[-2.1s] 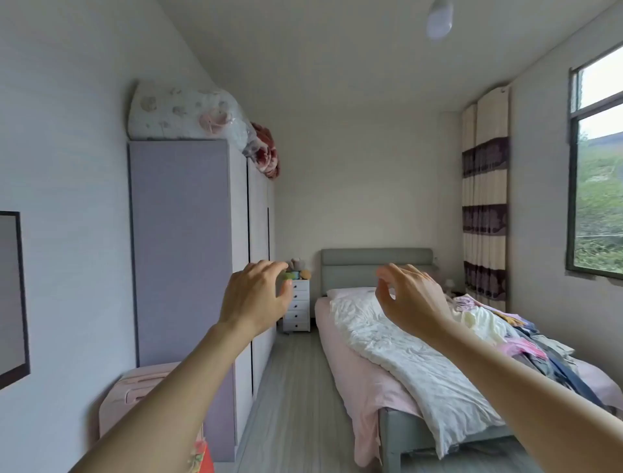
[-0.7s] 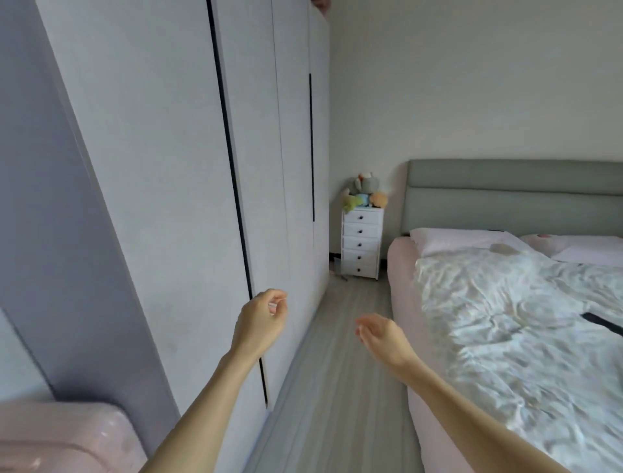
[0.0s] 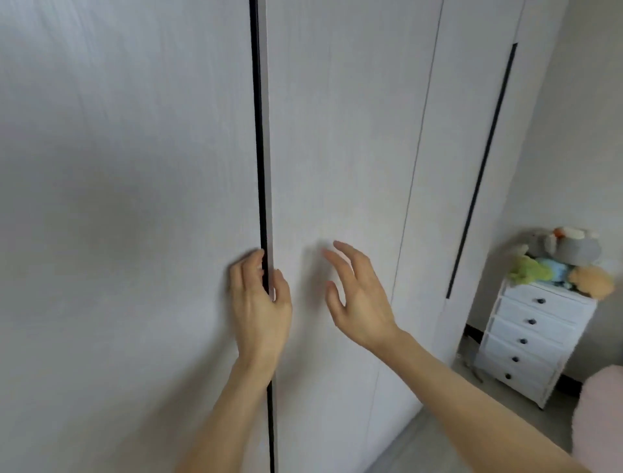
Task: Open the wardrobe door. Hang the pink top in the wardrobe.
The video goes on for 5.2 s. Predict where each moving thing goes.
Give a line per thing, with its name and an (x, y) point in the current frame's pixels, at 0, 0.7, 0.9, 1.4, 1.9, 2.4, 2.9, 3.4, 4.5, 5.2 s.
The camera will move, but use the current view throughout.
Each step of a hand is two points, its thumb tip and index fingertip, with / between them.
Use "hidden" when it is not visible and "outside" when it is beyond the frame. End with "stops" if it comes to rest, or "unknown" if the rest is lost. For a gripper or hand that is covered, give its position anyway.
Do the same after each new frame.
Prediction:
wardrobe door with long black handle: (131, 234) (84, 257) (100, 263) outside hidden hidden hidden hidden hidden hidden
plain wardrobe door without handle: (341, 205) (341, 205) (341, 205) (341, 205) (341, 205) (341, 205) (342, 140) (506, 207) (551, 212) (551, 212)
left hand: (272, 272)/(261, 252) (267, 252)/(274, 256) (286, 281)/(291, 278) outside unknown
right hand: (333, 281)/(324, 249) (310, 262)/(288, 240) (339, 284)/(314, 266) outside unknown

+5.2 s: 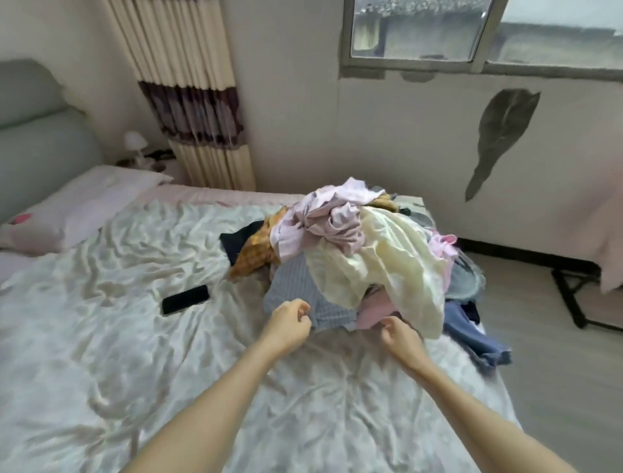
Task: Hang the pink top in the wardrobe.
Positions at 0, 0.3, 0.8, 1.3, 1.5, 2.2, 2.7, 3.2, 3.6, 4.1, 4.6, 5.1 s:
pink T-shirt with red print: (324, 216) (324, 216) (322, 222) (214, 348) outside hidden hidden hidden hidden hidden hidden hidden
left hand: (305, 314)/(307, 305) (313, 234)/(310, 218) (288, 247)/(270, 207) outside unknown
right hand: (384, 333)/(380, 322) (347, 222)/(360, 187) (312, 224)/(305, 223) outside unknown

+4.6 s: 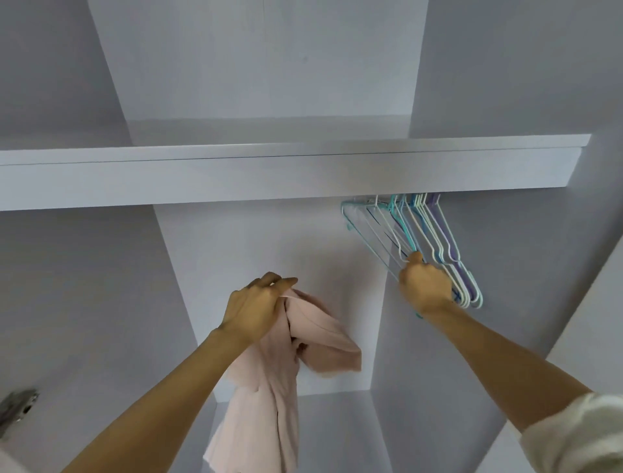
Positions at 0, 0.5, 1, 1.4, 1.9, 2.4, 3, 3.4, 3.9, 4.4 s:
pink T-shirt with red print: (277, 371) (268, 414) outside outside outside outside outside (195, 465) (176, 472) (164, 472)
white wire hanger: (397, 244) (369, 260) (353, 358) (300, 354) (279, 301) (290, 295) (236, 281) (248, 281) (220, 306) (191, 339)
left hand: (271, 289)/(296, 267) (254, 329)/(267, 334) (244, 363)/(239, 370) (218, 413)/(231, 410) (170, 405)/(182, 402) (153, 378)/(160, 374) (152, 344)/(155, 339) (173, 350)/(179, 347) (162, 348)/(172, 345) (133, 345)/(131, 340)
right hand: (415, 269)/(417, 258) (381, 282)/(370, 274) (359, 363)/(359, 364) (353, 347)/(344, 369) (312, 323)/(307, 337) (318, 321)/(311, 332) (299, 279)/(286, 302) (298, 282)/(286, 304) (279, 308)/(267, 330) (257, 321)/(247, 345)

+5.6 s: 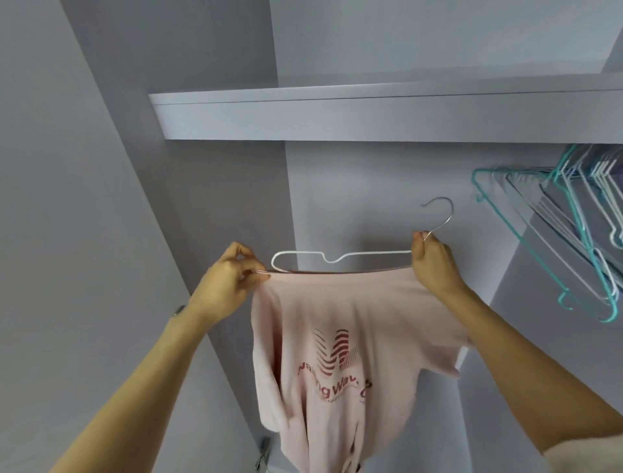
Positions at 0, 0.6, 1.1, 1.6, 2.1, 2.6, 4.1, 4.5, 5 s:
pink T-shirt with red print: (341, 356) (350, 351) (346, 362) (342, 387) (362, 371) (341, 362) (292, 285) (289, 276) (282, 286)
white wire hanger: (399, 258) (392, 268) (381, 286) (372, 286) (388, 279) (367, 264) (287, 194) (274, 172) (262, 174)
left hand: (261, 276)/(266, 275) (274, 282)/(280, 286) (286, 262)/(295, 260) (314, 264)/(324, 263) (328, 289)/(326, 293) (294, 270)/(294, 276) (225, 166)/(206, 106) (229, 170)/(206, 109) (223, 173)/(206, 109)
right hand: (418, 234)/(414, 249) (395, 249)/(394, 263) (380, 270)/(380, 282) (376, 267)/(375, 281) (393, 255)/(388, 268) (436, 297)/(436, 304) (308, 236)/(300, 243) (278, 212)/(284, 204) (259, 217)/(266, 210)

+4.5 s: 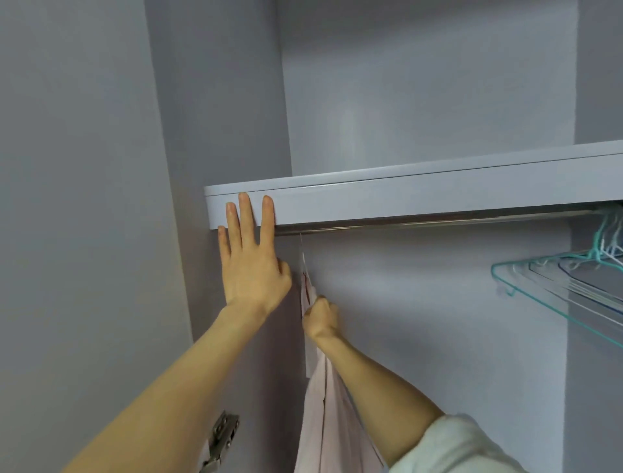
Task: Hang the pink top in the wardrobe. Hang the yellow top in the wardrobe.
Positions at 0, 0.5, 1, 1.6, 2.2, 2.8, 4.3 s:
pink T-shirt with red print: (326, 400) (320, 417) (301, 382) stops
white wire hanger: (306, 268) (295, 271) (290, 268) stops
left hand: (272, 259)/(261, 195) (268, 261)/(262, 196) (269, 390)/(262, 336) unknown
right hand: (311, 312)/(315, 304) (292, 320)/(295, 312) (333, 410)/(315, 390) unknown

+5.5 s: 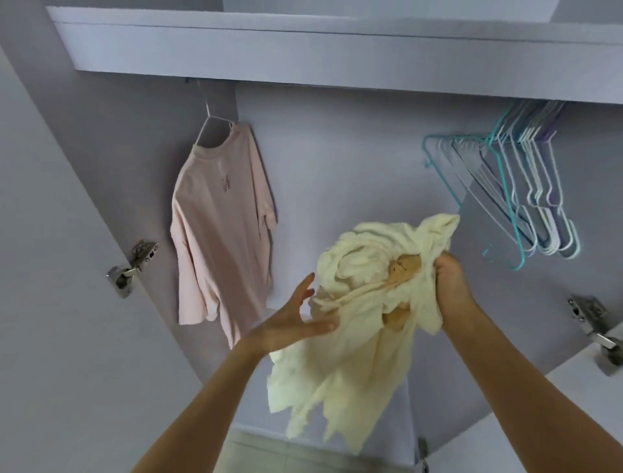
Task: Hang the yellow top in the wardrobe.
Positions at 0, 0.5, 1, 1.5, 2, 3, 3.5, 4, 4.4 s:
pale yellow top: (360, 322) (354, 360) (341, 355) (352, 323) (329, 295) (335, 362) (272, 354) (257, 342) (259, 356)
turquoise hanger: (479, 190) (479, 190) (479, 190) (479, 190) (477, 191) (381, 280) (333, 264) (324, 244) (303, 241)
left hand: (337, 322)/(323, 274) (345, 275)/(355, 275) (339, 256)/(339, 238) (373, 222)/(388, 220) (343, 204)/(357, 195) (308, 241)/(313, 239) (252, 253)/(254, 251) (242, 247)/(248, 244) (239, 237)/(243, 240)
right hand: (411, 249)/(409, 261) (403, 305)/(388, 266) (388, 328)/(396, 335) (527, 215)/(530, 197) (499, 192)/(504, 196) (407, 276)/(418, 298) (373, 272)/(377, 279) (369, 250)/(374, 267) (341, 268)/(348, 279)

